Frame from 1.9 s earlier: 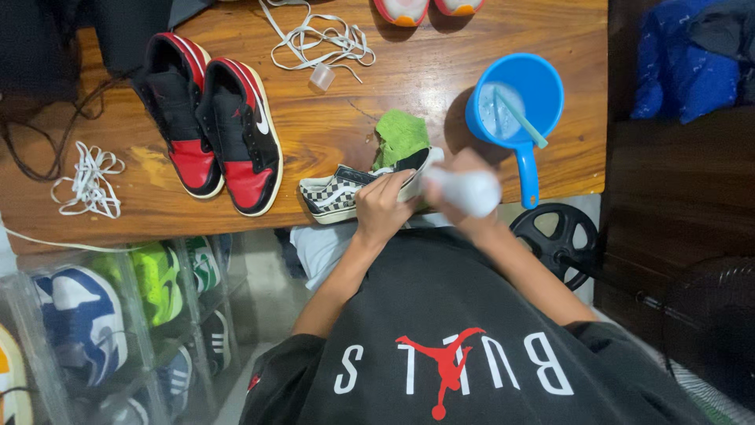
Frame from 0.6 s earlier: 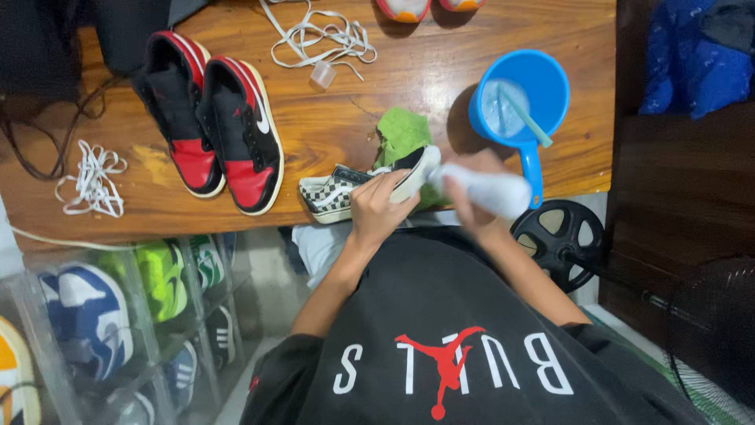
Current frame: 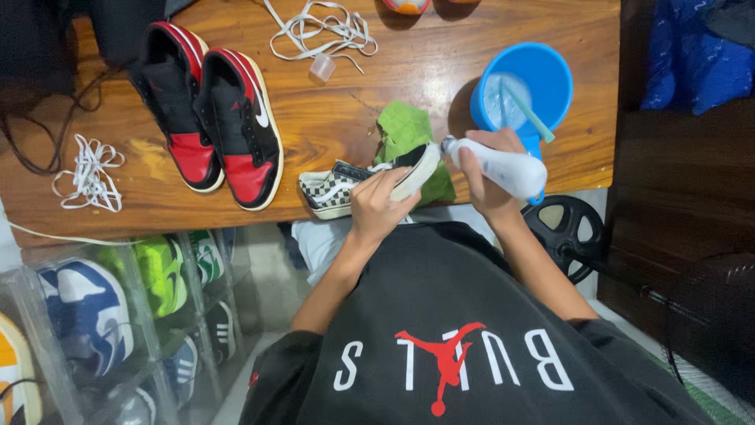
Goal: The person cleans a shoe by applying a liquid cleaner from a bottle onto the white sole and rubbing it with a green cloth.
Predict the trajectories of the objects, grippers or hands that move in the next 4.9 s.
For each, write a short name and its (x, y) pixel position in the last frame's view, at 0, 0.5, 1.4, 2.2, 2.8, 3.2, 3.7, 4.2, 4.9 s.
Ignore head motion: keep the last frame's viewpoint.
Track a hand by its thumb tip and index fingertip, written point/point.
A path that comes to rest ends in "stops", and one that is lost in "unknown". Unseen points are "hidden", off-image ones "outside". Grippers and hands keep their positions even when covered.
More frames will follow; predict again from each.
black and white checkered sneaker: (360, 187) (359, 188) (351, 177) (343, 171) (340, 170) (339, 174) (343, 171) (348, 177) (352, 177)
white bottle-shaped scrubber: (498, 165) (490, 171) (575, 146) (498, 107) (497, 114) (505, 115) (511, 113) stops
green cloth: (407, 132) (407, 132) (407, 132) (407, 132) (407, 132) (407, 132) (413, 153) (405, 145) (407, 172)
left hand: (414, 186)/(406, 169) (415, 188)/(406, 169) (369, 186)/(350, 172) (350, 192)/(326, 175) (348, 191)/(325, 172) (351, 194)/(327, 177) (349, 194)/(323, 177) (357, 200)/(333, 183) (362, 199)/(343, 182)
right hand: (458, 141)/(467, 133) (452, 161)/(460, 144) (533, 135)/(556, 122) (493, 115)/(508, 87) (501, 130)/(508, 102) (499, 145)/(520, 97) (431, 171)/(441, 153) (409, 170)/(398, 143) (416, 182)/(403, 160)

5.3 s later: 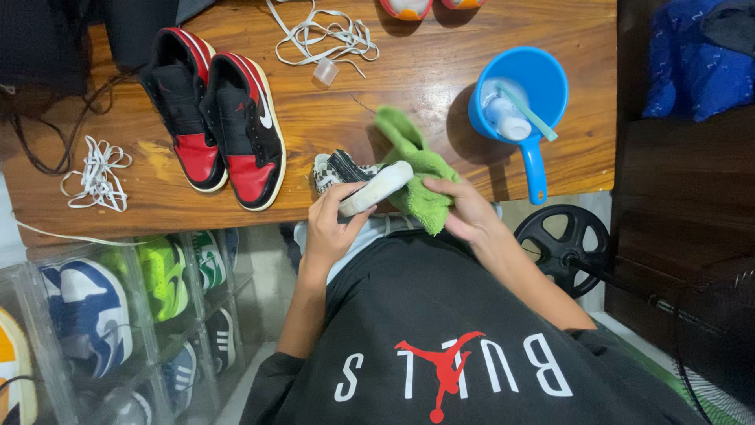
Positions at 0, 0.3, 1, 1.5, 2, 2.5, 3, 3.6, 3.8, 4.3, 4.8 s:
black and white checkered sneaker: (362, 184) (361, 185) (364, 185) (368, 193) (356, 196) (352, 206) (354, 204) (369, 186) (368, 185) (366, 189) (367, 194)
green cloth: (418, 172) (421, 171) (423, 162) (430, 156) (426, 155) (406, 160) (424, 155) (420, 153) (416, 154) (431, 150) (411, 139)
left hand: (374, 206)/(359, 183) (375, 206)/(358, 185) (372, 203)/(364, 180) (378, 207)/(363, 193) (378, 209)/(357, 190) (379, 216)/(358, 195) (371, 214)/(346, 197) (395, 189)/(372, 181) (376, 189)/(370, 177) (387, 193)/(375, 181) (394, 196)/(376, 191)
right hand: (426, 177)/(411, 161) (431, 179)/(418, 162) (424, 186)/(412, 172) (437, 182)/(430, 164) (434, 195)/(422, 177) (422, 206)/(405, 196) (457, 177)/(448, 157) (427, 189)/(424, 170) (418, 212)/(410, 189) (452, 173)/(449, 146) (439, 168)/(430, 139)

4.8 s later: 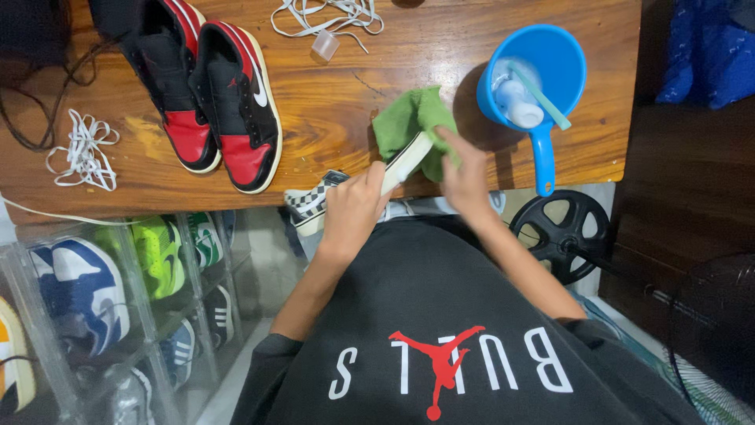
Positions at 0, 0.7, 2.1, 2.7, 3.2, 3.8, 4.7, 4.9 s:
black and white checkered sneaker: (368, 181) (354, 198) (350, 182) (362, 180) (364, 175) stops
white bottle-shaped scrubber: (519, 105) (519, 105) (519, 105) (519, 105) (519, 105) (524, 102) (532, 83) (545, 79)
green cloth: (416, 123) (415, 141) (438, 138) (420, 131) (430, 134) stops
left hand: (396, 183)/(378, 178) (390, 194)/(378, 172) (376, 190)/(376, 180) (393, 189)/(384, 169) (394, 182)/(378, 169) (361, 200)/(352, 164) (372, 196)/(358, 167) (371, 195)/(355, 157)
right hand: (445, 154)/(437, 123) (405, 202)/(393, 188) (473, 175)/(467, 139) (435, 180)/(420, 151) (475, 159)/(480, 138) (524, 117)/(538, 89) (523, 97)/(537, 78) (538, 88)/(559, 74)

